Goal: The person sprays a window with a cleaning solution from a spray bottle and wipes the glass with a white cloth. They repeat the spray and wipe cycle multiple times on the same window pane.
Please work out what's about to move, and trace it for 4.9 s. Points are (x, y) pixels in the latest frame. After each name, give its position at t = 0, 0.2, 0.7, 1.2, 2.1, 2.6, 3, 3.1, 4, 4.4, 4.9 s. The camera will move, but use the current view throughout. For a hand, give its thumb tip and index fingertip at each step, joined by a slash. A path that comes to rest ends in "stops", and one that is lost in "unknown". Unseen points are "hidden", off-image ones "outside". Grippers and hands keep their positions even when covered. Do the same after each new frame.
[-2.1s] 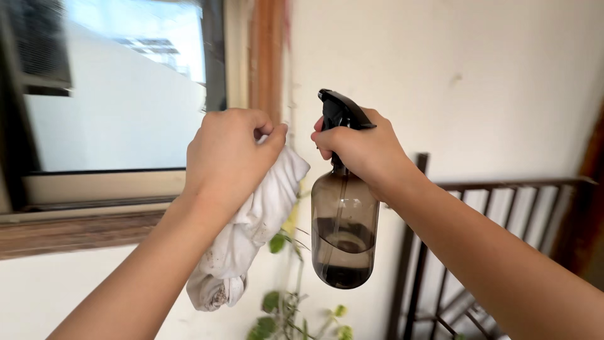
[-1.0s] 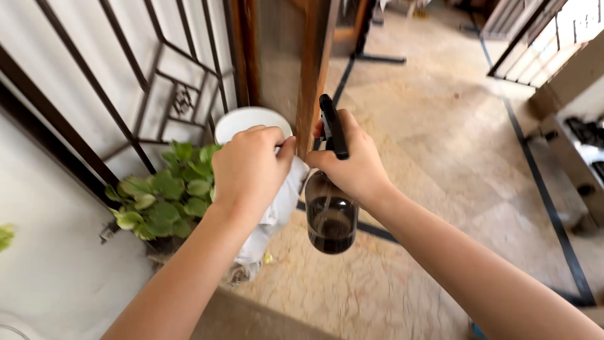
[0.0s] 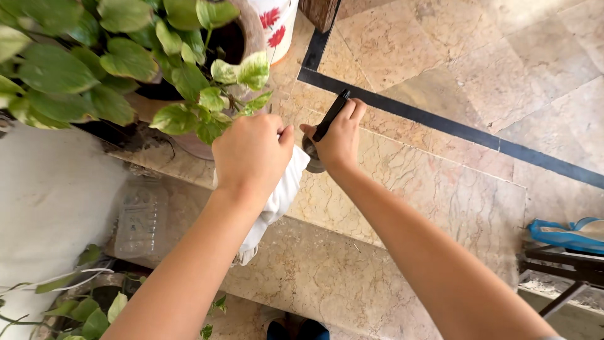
smoky spray bottle with black trigger: (317, 149) (314, 159) (308, 154) (297, 151) hidden hidden hidden hidden hidden hidden hidden
white cloth: (278, 198) (278, 201) (270, 201) (166, 89) hidden hidden hidden hidden hidden hidden hidden
left hand: (290, 129)/(281, 138) (289, 141)/(280, 149) (276, 140)/(270, 148) outside unknown
right hand: (302, 127)/(346, 103) (296, 143)/(336, 119) (314, 156)/(331, 128) outside/(156, 14) unknown

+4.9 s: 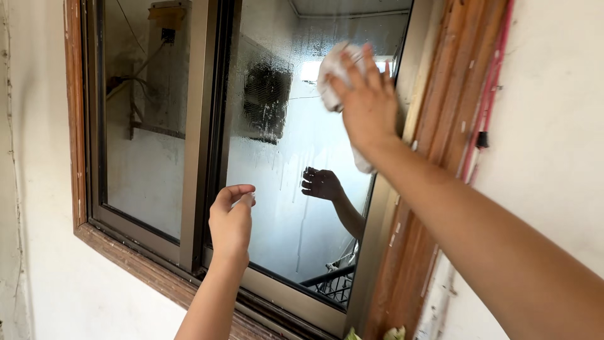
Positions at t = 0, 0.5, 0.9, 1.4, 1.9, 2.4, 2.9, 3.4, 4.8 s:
white cloth: (344, 85) (327, 81) (323, 83) (318, 88) (266, 156) (305, 110) (251, 86) (228, 147) (226, 125)
left hand: (249, 196)/(253, 188) (226, 172)/(224, 152) (219, 155)/(200, 127) (199, 158)/(192, 130) (200, 160)/(193, 127) (198, 164)/(191, 130) (202, 165)/(195, 136) (204, 164)/(195, 133) (196, 116)/(184, 95)
right hand: (351, 97)/(329, 76) (308, 103)/(312, 67) (302, 108)/(304, 72) (297, 113)/(298, 78) (256, 180)/(246, 148) (302, 134)/(292, 100) (240, 107)/(238, 76) (223, 168)/(214, 143) (218, 141)/(208, 117)

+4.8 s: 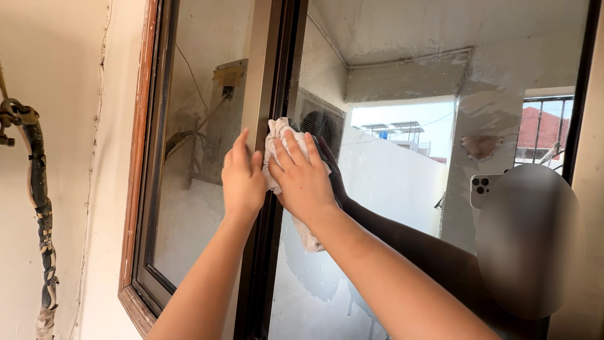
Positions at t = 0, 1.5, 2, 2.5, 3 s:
white cloth: (293, 168) (301, 140) (413, 106) (366, 90) (304, 111)
left hand: (257, 156)/(245, 131) (252, 165)/(245, 126) (249, 164)/(243, 128) (268, 165)/(261, 127) (268, 171)/(264, 132)
right hand: (281, 189)/(271, 157) (293, 161)/(286, 133) (394, 125)/(407, 84) (339, 110)/(356, 67) (291, 130)/(295, 97)

